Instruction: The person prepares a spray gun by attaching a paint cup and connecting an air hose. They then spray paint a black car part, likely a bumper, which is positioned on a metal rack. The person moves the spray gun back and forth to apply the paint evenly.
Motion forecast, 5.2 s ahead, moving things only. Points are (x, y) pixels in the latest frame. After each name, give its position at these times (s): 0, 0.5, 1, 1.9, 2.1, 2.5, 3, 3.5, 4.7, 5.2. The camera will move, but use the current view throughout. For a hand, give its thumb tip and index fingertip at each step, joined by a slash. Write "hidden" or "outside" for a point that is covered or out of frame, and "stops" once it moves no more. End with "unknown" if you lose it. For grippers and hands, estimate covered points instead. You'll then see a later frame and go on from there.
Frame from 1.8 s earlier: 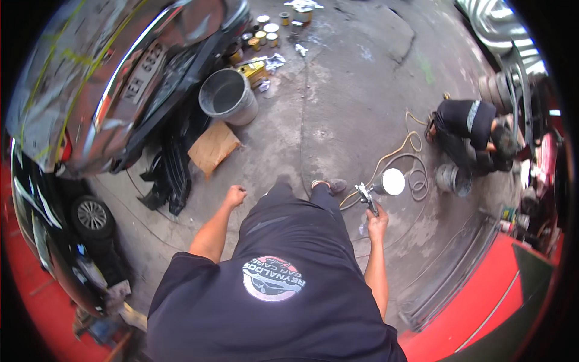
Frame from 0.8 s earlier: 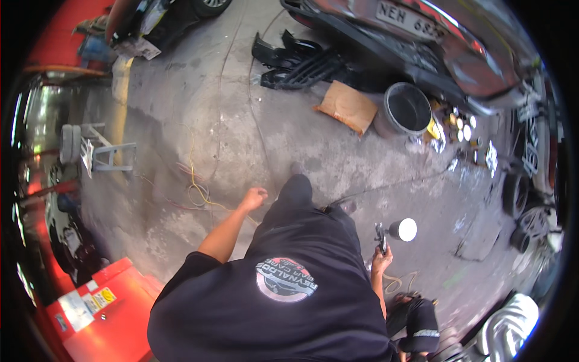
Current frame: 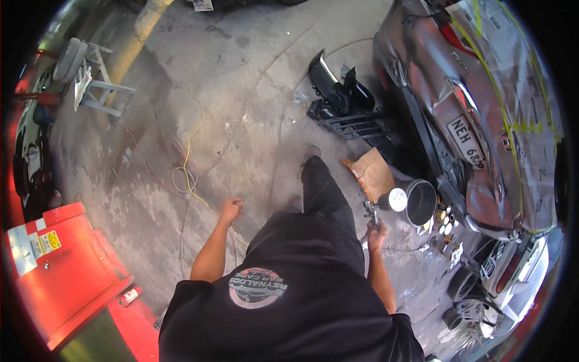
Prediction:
metal spray gun with paint cup: (375, 207) (367, 158) (347, 132) (302, 76) (304, 72) (303, 67) (307, 29) outside outside hidden
long dark air hose: (277, 154) (277, 154) (269, 54) (292, 41) (298, 38) (308, 33) (320, 28) outside (313, 24) (355, 40)
left hand: (242, 203)/(242, 201) (228, 155)/(227, 152) (198, 113)/(200, 114) (196, 49)/(197, 51) (202, 32)/(203, 35) (233, 8)/(235, 10) outside outside outside unknown
right hand: (370, 225)/(373, 218) (364, 176)/(368, 168) (337, 146)/(343, 142) (291, 86)/(301, 86) (292, 80)/(302, 79) (290, 71)/(299, 72) (291, 30)/(300, 33) outside outside (345, 5)/(344, 9)

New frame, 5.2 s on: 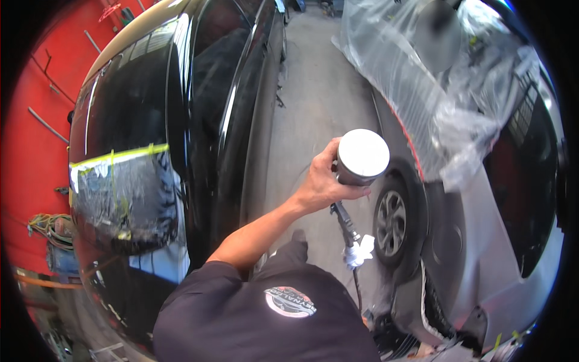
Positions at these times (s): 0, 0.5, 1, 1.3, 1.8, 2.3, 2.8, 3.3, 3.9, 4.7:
metal spray gun with paint cup: (353, 179) (316, 52) (293, 17) (292, 9) outside outside outside outside outside outside
long dark air hose: (358, 291) (360, 205) (353, 123) (352, 99) (347, 76) (338, 52) (334, 33) (332, 24) outside outside
left hand: (366, 193)/(356, 145) (327, 52)/(314, 36) (302, 17)/(289, 10) (299, 9)/(289, 5) outside outside outside outside outside outside
right hand: (351, 319)/(353, 322) (360, 223)/(364, 230) (357, 139)/(361, 149) (355, 112)/(359, 118) (354, 83)/(358, 87) (350, 56)/(351, 58) (342, 34)/(345, 35) (341, 22)/(344, 24) outside outside

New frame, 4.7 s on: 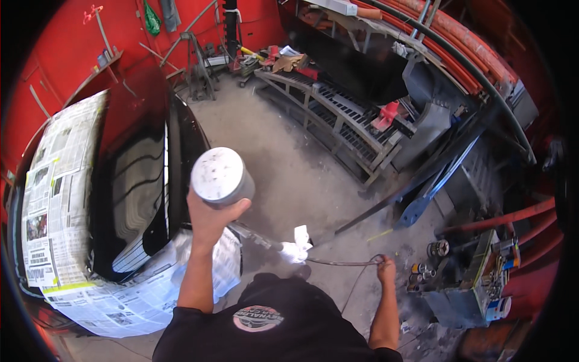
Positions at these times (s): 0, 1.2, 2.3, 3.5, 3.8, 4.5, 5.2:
metal spray gun with paint cup: (231, 196) (300, 109) (302, 175) (301, 190) (305, 182) (327, 130) (359, 119)
long dark air hose: (348, 263) (349, 150) (375, 194) (368, 200) (369, 195) (363, 153) hidden
dark metal pipe stand: (434, 176) (421, 184) (430, 160) (456, 141) (458, 138) (471, 126) (471, 126)
black car body panel: (348, 59) hidden hidden (374, 63) (381, 60) stops
left hand: (247, 203)/(218, 168) (310, 114)/(305, 92) (315, 173)/(282, 149) (317, 186)/(288, 169) (318, 180)/(292, 163) (337, 133)/(322, 111) (365, 124)/(363, 105)
right hand: (378, 262)/(380, 256) (414, 198)/(428, 200) (414, 175)/(418, 174) (445, 152)/(449, 150) (448, 151)/(452, 148) (439, 167)/(441, 170) (340, 152)/(350, 145)

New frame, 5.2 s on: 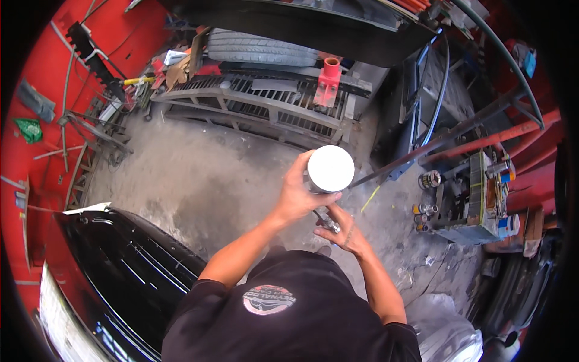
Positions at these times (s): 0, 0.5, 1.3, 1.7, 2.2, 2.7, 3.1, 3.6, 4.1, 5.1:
metal spray gun with paint cup: (326, 188) (378, 201) (419, 194) (428, 196) (431, 193) (443, 194) (443, 197) (443, 198) (445, 198) (450, 199)
long dark air hose: hidden hidden (386, 230) (390, 227) (396, 230) (405, 229) (406, 230) (408, 232) (405, 229) (404, 229)
left hand: (338, 193)/(322, 153) (383, 210)/(373, 164) (394, 237)/(392, 226) (399, 234)/(398, 224) (405, 236)/(406, 233) (413, 236)/(411, 235) (414, 237)/(412, 236) (416, 239)/(414, 238) (414, 219)/(413, 216) (420, 210)/(419, 211)
right hand: (315, 234)/(320, 203) (357, 234)/(358, 216) (408, 218)/(406, 210) (419, 209)/(412, 211) (423, 206)/(416, 210) (433, 207)/(425, 211) (433, 208)/(426, 211) (431, 213)/(428, 210) (434, 213)/(429, 211) (440, 213)/(434, 213)

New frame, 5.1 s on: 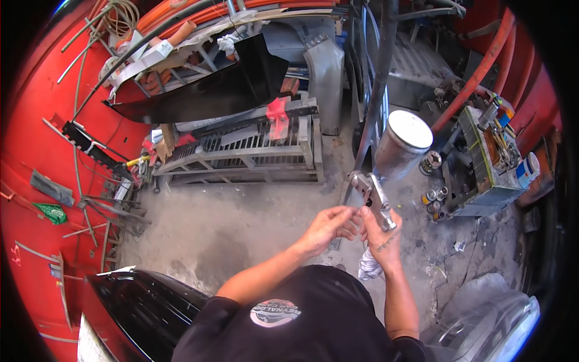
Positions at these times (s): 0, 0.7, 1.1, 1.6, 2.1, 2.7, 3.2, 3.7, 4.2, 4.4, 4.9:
metal spray gun with paint cup: (378, 186) (392, 138) (383, 144) (362, 145) (350, 149) (344, 142) (324, 139) (332, 144) (330, 148) (329, 147) (324, 145)
long dark air hose: (339, 237) (345, 254) (350, 267) (298, 248) (287, 243) (289, 245) (284, 245) (286, 248) (279, 241) (278, 240) (275, 235)
black car body panel: (208, 95) (208, 95) (208, 95) (208, 95) (217, 99) (208, 98) (195, 102) (189, 102) (184, 102) (181, 103) (175, 104)
left hand: (349, 211)/(359, 212) (354, 227)/(360, 222) (287, 171)/(293, 165) (231, 145)/(240, 144) (190, 135)/(200, 122) (187, 126)/(193, 116) (182, 130)/(188, 124) (184, 128)/(191, 124) (184, 127)/(190, 121) stops
right hand: (364, 208)/(363, 211) (379, 156)/(373, 167) (372, 167)/(365, 179) (345, 169)/(347, 166) (339, 177)/(347, 169) (330, 171)/(345, 161) (312, 164)/(327, 154) (319, 170)/(332, 159) (317, 171)/(329, 164) (316, 170)/(328, 164) (312, 166)/(326, 160)

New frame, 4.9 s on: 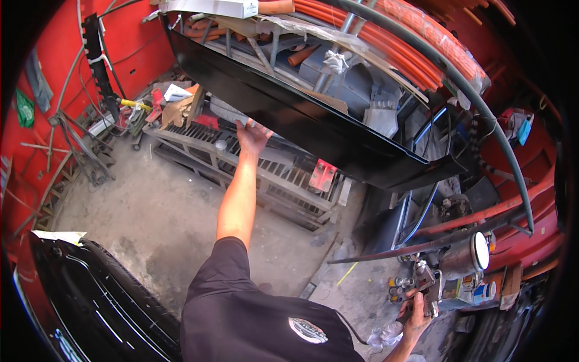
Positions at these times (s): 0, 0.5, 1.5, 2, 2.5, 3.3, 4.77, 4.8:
metal spray gun with paint cup: (432, 280) (458, 287) (541, 238) (540, 215) (541, 220) (534, 232) (489, 276) (490, 277)
long dark air hose: (350, 329) (379, 335) (455, 360) (462, 358) (452, 356) (461, 343) outside outside
black car body panel: (300, 119) (317, 126) stops
left hand: (235, 120)/(253, 119) (260, 202)/(265, 207) (281, 281)/(277, 280) (273, 275)/(270, 277) (278, 275)/(275, 275) (274, 272)/(271, 273) (265, 299)/(260, 298) (266, 299)/(261, 298)
right hand: (420, 294)/(420, 285) (444, 299)/(438, 293) (533, 251)/(524, 255) (534, 231)/(523, 232) (536, 233)/(528, 240) (527, 252)/(510, 255) (478, 290)/(468, 288) (479, 291)/(469, 290)

